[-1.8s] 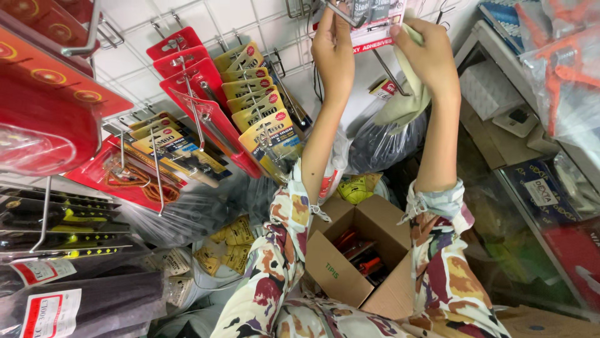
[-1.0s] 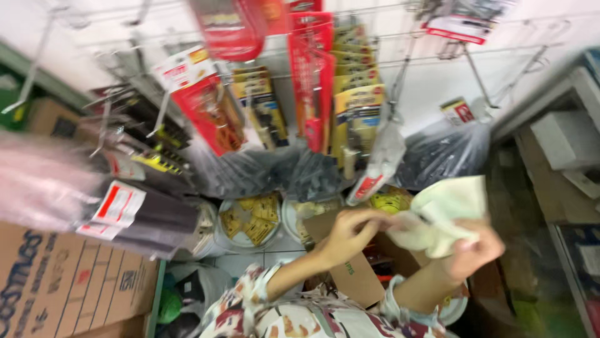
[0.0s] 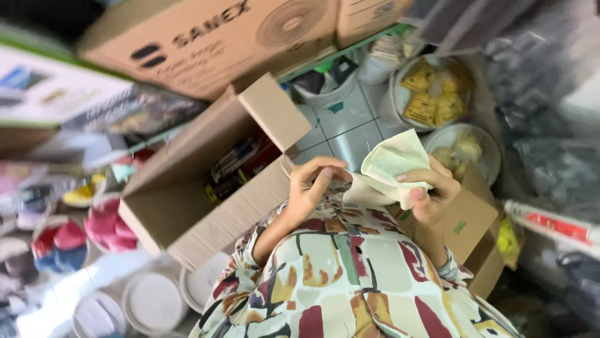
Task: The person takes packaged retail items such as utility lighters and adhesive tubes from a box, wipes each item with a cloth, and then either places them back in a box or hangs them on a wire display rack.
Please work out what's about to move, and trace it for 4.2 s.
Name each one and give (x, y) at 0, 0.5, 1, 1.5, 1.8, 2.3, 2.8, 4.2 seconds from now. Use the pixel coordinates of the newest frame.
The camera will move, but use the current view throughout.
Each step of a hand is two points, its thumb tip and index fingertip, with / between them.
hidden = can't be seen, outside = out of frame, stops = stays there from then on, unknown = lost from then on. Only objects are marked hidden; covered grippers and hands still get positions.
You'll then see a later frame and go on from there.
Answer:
pale yellow cloth: (392, 169) (276, 188) (231, 161) (187, 155) (202, 164) (203, 154) (209, 150) (367, 192)
carded blister pack with blue-handled metal tool: hidden (222, 141) (222, 141) (222, 141) (218, 140) (210, 136) (201, 132) (294, 171)
left hand: (330, 169)/(343, 165) (196, 205)/(206, 196) (131, 156)/(138, 147) (200, 159)/(198, 153) (197, 162)/(194, 160) (206, 161)/(202, 161) (193, 142)/(190, 146) (274, 126)/(275, 123)
right hand: (416, 191)/(402, 175) (290, 190)/(298, 179) (233, 164)/(260, 158) (180, 157)/(187, 159) (173, 180)/(173, 178) (178, 170)/(178, 168) (217, 140)/(221, 141) (352, 204)/(363, 187)

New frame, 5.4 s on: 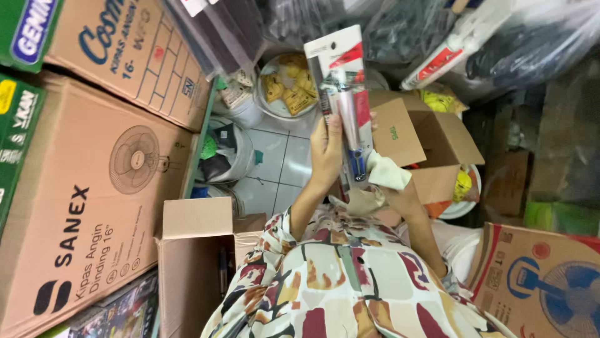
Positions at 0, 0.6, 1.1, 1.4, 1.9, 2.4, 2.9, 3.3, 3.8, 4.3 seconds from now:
pale yellow cloth: (382, 177) (417, 125) (409, 113) (552, 85) (468, 108) (386, 127) (394, 204) (447, 118) (383, 184) (398, 122)
carded blister pack with blue-handled metal tool: (345, 113) (388, 159) (387, 153) (391, 148) (416, 132) (368, 137) (357, 112) (387, 141) (337, 129) (374, 140)
left hand: (334, 112)/(347, 107) (390, 157)/(394, 136) (393, 149)/(385, 145) (373, 148)/(378, 147) (399, 136)/(404, 122) (375, 121)/(389, 111) (357, 86)/(371, 74) (391, 119)/(400, 120) (327, 113)/(348, 114) (370, 114)/(380, 114)
right hand: (376, 180)/(376, 173) (396, 133)/(434, 105) (420, 121)/(429, 104) (551, 95)/(552, 79) (435, 130)/(433, 116) (374, 152)/(379, 139) (415, 224)/(405, 206) (444, 148)/(457, 116) (399, 204)/(382, 185) (395, 159)/(398, 125)

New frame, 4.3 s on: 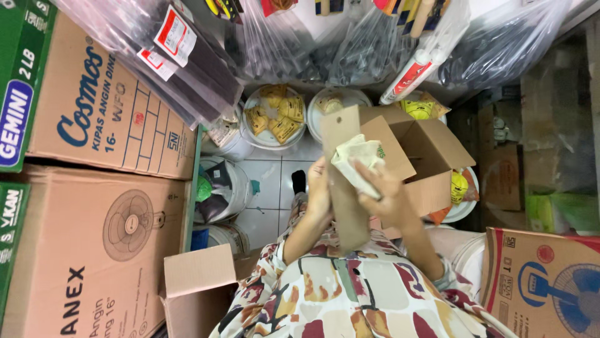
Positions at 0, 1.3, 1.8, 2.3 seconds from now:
pale yellow cloth: (358, 161) (262, 43) (318, 49) (298, 45)
carded blister pack with blue-handled metal tool: (345, 178) outside outside outside
left hand: (332, 157)/(343, 155) outside outside outside
right hand: (365, 196)/(358, 165) (257, 74)/(259, 48) (319, 52)/(328, 39) (301, 15)/(301, 18)

